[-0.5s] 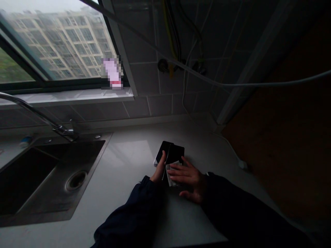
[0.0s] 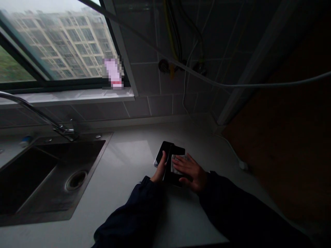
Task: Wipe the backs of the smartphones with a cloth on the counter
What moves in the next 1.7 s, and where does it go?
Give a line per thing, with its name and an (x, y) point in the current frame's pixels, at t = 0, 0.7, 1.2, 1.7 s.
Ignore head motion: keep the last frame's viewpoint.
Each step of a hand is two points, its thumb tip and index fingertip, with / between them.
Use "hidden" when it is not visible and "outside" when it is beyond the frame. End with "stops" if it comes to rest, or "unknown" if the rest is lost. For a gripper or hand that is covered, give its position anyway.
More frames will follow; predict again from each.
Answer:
small white cloth: (178, 164) (178, 165) (180, 158) (175, 172)
right hand: (179, 182)/(172, 166) (179, 180)/(172, 166) (180, 170)/(175, 158) (178, 187)/(171, 175)

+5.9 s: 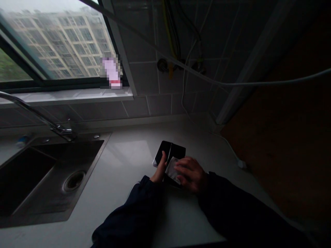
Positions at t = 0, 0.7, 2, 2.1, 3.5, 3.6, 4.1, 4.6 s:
small white cloth: (174, 170) (177, 161) (183, 158) (183, 159) (183, 156) (184, 158) (175, 167) (182, 155)
right hand: (178, 178)/(174, 171) (178, 172)/(173, 162) (184, 162)/(179, 160) (184, 163)/(179, 162) (183, 161)/(179, 157) (185, 160)/(180, 158) (174, 184)/(168, 167) (183, 163)/(178, 154)

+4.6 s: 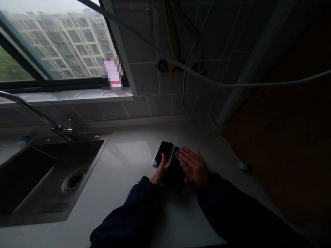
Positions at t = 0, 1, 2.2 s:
white-backed smartphone: (175, 171) (174, 167) (168, 152)
small white cloth: (182, 156) (177, 161) (181, 158)
left hand: (164, 153)/(182, 158) (162, 152)/(180, 158) (164, 152)/(169, 145)
right hand: (183, 164)/(178, 155) (178, 172)/(173, 164) (183, 169)/(177, 159)

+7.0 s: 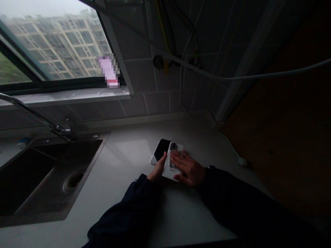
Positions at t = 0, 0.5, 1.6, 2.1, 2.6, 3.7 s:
small white cloth: (175, 160) (184, 150) (180, 154) (180, 155) (182, 153) (183, 151)
right hand: (174, 178)/(169, 158) (178, 162)/(176, 147) (177, 166)/(175, 151) (178, 162)/(175, 152) (180, 161)/(176, 154) (179, 162)/(177, 148)

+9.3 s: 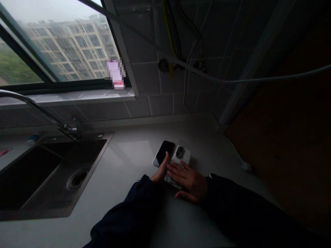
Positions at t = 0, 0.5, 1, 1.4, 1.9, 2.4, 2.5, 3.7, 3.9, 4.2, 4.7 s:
white-backed smartphone: hidden hidden (176, 166) (177, 165) (177, 167) (179, 162) (184, 161) (188, 158) (188, 160) (187, 161) (185, 167)
black smartphone with silver edge: (164, 154) (164, 154) (164, 154) (164, 154) (164, 154) (164, 154) (164, 154) (164, 154) (165, 155) (165, 155) (175, 156)
small white cloth: (173, 175) (182, 157) (172, 177) (181, 159) (190, 155) (192, 169) (192, 167) (198, 168) (198, 169) (198, 168) (193, 166)
right hand: (174, 197)/(167, 172) (180, 171)/(178, 153) (174, 196)/(166, 177) (179, 173)/(176, 155) (190, 155)/(186, 147) (187, 156)/(186, 166) (185, 158)/(186, 166) (189, 154)/(193, 162) (188, 155)/(192, 162) (188, 158)/(192, 161) (186, 155)/(187, 161)

